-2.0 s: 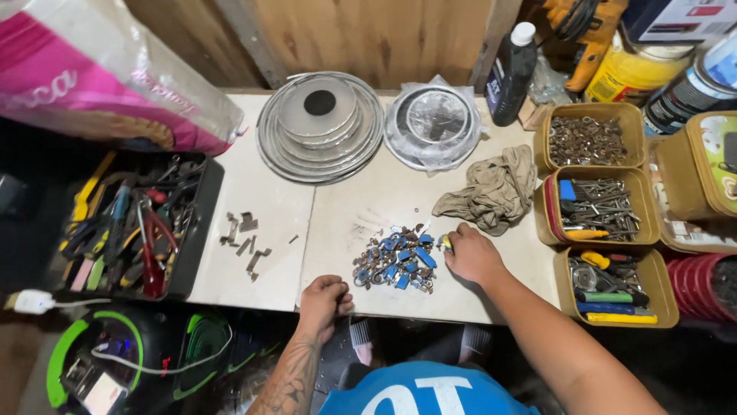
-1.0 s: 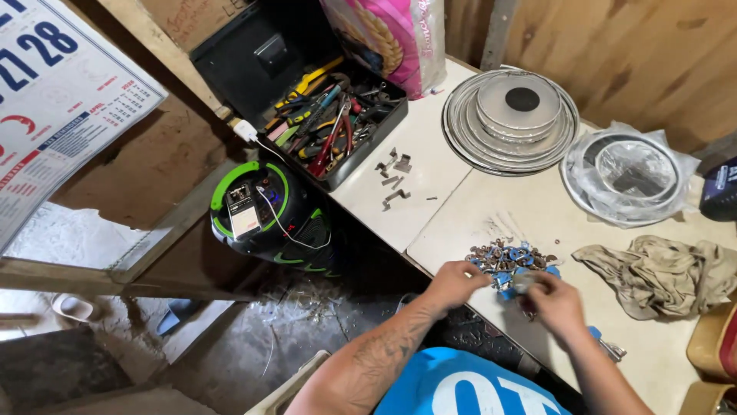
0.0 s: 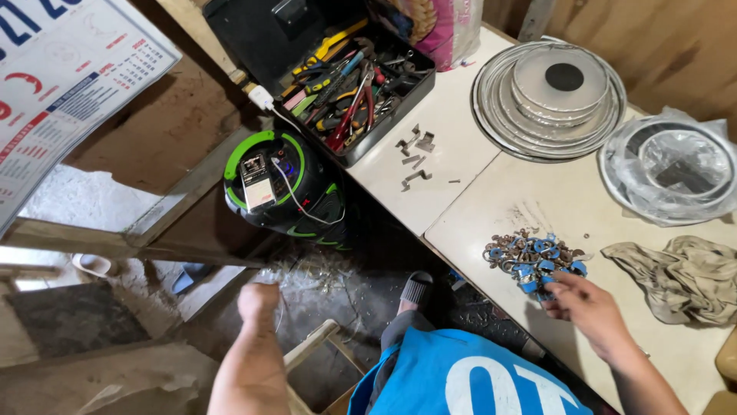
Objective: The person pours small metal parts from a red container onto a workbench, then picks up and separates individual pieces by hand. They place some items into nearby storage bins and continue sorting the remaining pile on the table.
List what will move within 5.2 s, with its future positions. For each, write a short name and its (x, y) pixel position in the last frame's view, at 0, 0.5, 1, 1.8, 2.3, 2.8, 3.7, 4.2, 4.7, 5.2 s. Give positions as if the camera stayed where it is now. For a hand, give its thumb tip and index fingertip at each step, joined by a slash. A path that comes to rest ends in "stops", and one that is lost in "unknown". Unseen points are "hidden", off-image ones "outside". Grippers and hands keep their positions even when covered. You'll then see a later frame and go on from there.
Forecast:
left hand: (280, 283)/(267, 294) (427, 278)/(437, 274) (573, 334)/(583, 311) (502, 275)/(498, 263) (554, 248)/(559, 239) (567, 240)/(563, 238) (560, 261)/(562, 260) (590, 258)/(579, 256) (589, 261)/(579, 263) (412, 275)/(418, 266)
right hand: (555, 289)/(552, 275) (552, 300)/(547, 290) (569, 322)/(565, 327) (624, 328)/(616, 325) (583, 289)/(587, 275) (584, 285)/(583, 279) (590, 288)/(591, 274) (599, 299)/(596, 283) (592, 252)/(567, 253) (588, 247)/(571, 238)

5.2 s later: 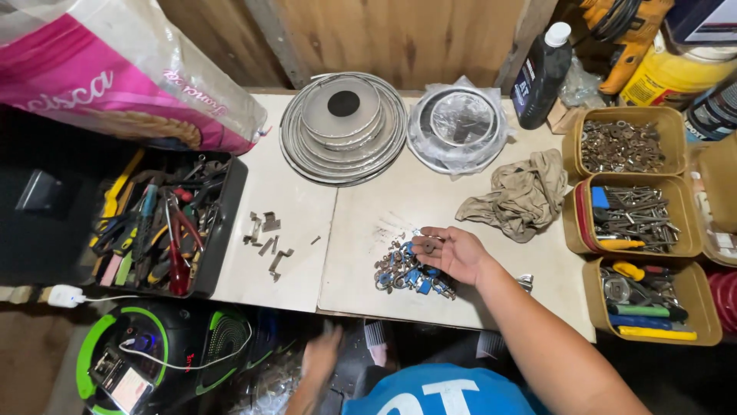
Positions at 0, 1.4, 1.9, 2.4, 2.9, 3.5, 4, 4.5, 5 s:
blue washer with small metal bits: (427, 244) (447, 251) (465, 244) (603, 139) (617, 141) stops
left hand: (342, 341)/(342, 328) (434, 254)/(429, 238) (362, 317)/(360, 315) (357, 321)/(355, 316) (361, 319)/(358, 314) (423, 264)/(423, 259) (428, 248)/(428, 248) (433, 255)/(434, 250) (444, 269)/(450, 252)
right hand: (437, 233)/(423, 232) (466, 238)/(448, 243) (491, 238)/(469, 236) (662, 132)/(631, 142) (584, 265)/(581, 264) (463, 269)/(456, 257) (465, 261)/(460, 251) (432, 246)/(433, 246) (445, 264)/(440, 253)

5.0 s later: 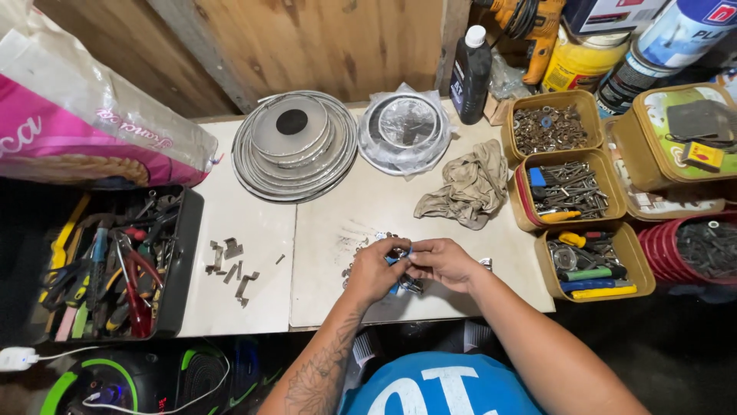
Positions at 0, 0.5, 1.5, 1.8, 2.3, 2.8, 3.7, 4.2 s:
left hand: (407, 263)/(411, 246) (407, 245)/(407, 233) (363, 291)/(360, 284) (355, 288)/(351, 284) (367, 265)/(366, 258) (378, 254)/(375, 252) (373, 246)/(376, 246) (378, 244)/(383, 243)
right hand: (411, 259)/(406, 250) (429, 255)/(418, 247) (522, 195)/(510, 204) (459, 272)/(456, 267) (434, 267)/(429, 262) (426, 260)/(421, 257) (393, 248)/(393, 244) (411, 235)/(405, 239)

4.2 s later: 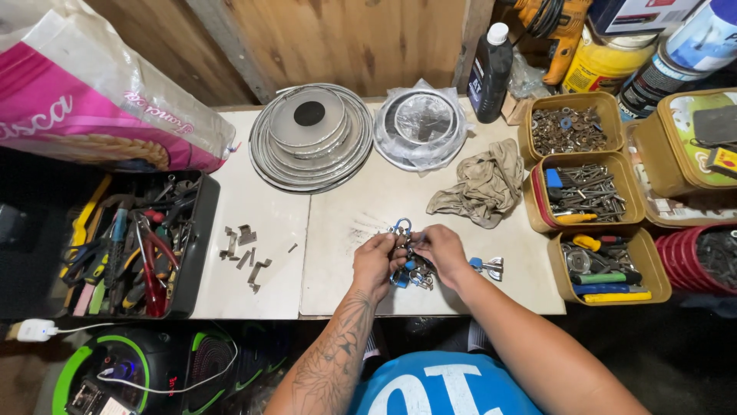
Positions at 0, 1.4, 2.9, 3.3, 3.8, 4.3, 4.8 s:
curved blue metal piece: (403, 224) (424, 227) hidden hidden (474, 264) (472, 244) (471, 235)
blue washer: hidden hidden hidden hidden (489, 248) (504, 254) (499, 255)
left hand: (392, 236)/(396, 235) (420, 230)/(414, 225) (534, 171)/(527, 155) (495, 263)/(489, 262) (485, 275)/(478, 272) (477, 266)/(474, 261) (473, 252)/(473, 247)
right hand: (425, 229)/(418, 233) (442, 242)/(438, 235) (518, 228)/(521, 235) (508, 220)/(507, 227) (491, 222)/(491, 225) (511, 237)/(505, 236) (505, 249)/(495, 237)

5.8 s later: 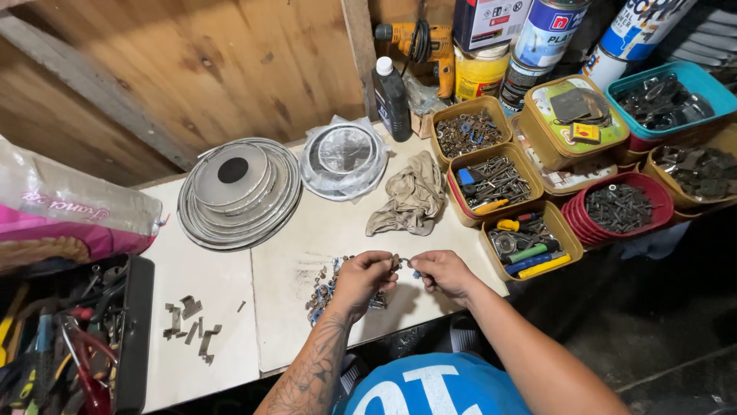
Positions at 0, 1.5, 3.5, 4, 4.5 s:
left hand: (390, 264)/(389, 256) (400, 286)/(401, 286) unknown
right hand: (412, 263)/(409, 263) (402, 278)/(402, 285) (477, 112)/(482, 116) (479, 92)/(485, 89) (502, 120)/(495, 121)

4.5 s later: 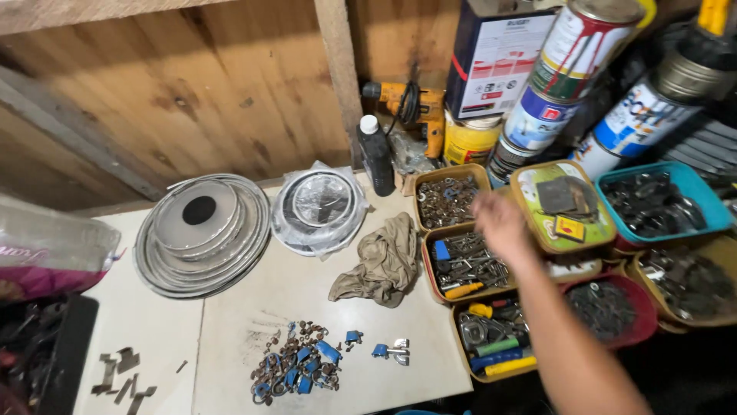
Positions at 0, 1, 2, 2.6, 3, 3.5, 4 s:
silver metal fitting with blue end: (391, 352) (391, 352) (389, 351) (375, 348) (368, 354) (359, 365) (345, 382)
small blue metal clip: (352, 338) (352, 338) hidden (353, 351) (347, 357) hidden hidden
left hand: (240, 411)/(228, 391) (281, 384)/(281, 370) (363, 361)/(362, 358) (362, 365)/(364, 335) (351, 374)/(354, 349) (330, 397)/(330, 386) outside/(310, 413)
right hand: (481, 209)/(474, 207) (406, 367)/(403, 356) (394, 363)/(393, 347) (381, 359)/(381, 354) (378, 362)/(377, 350) (368, 376)/(370, 338) (360, 391)/(364, 345)

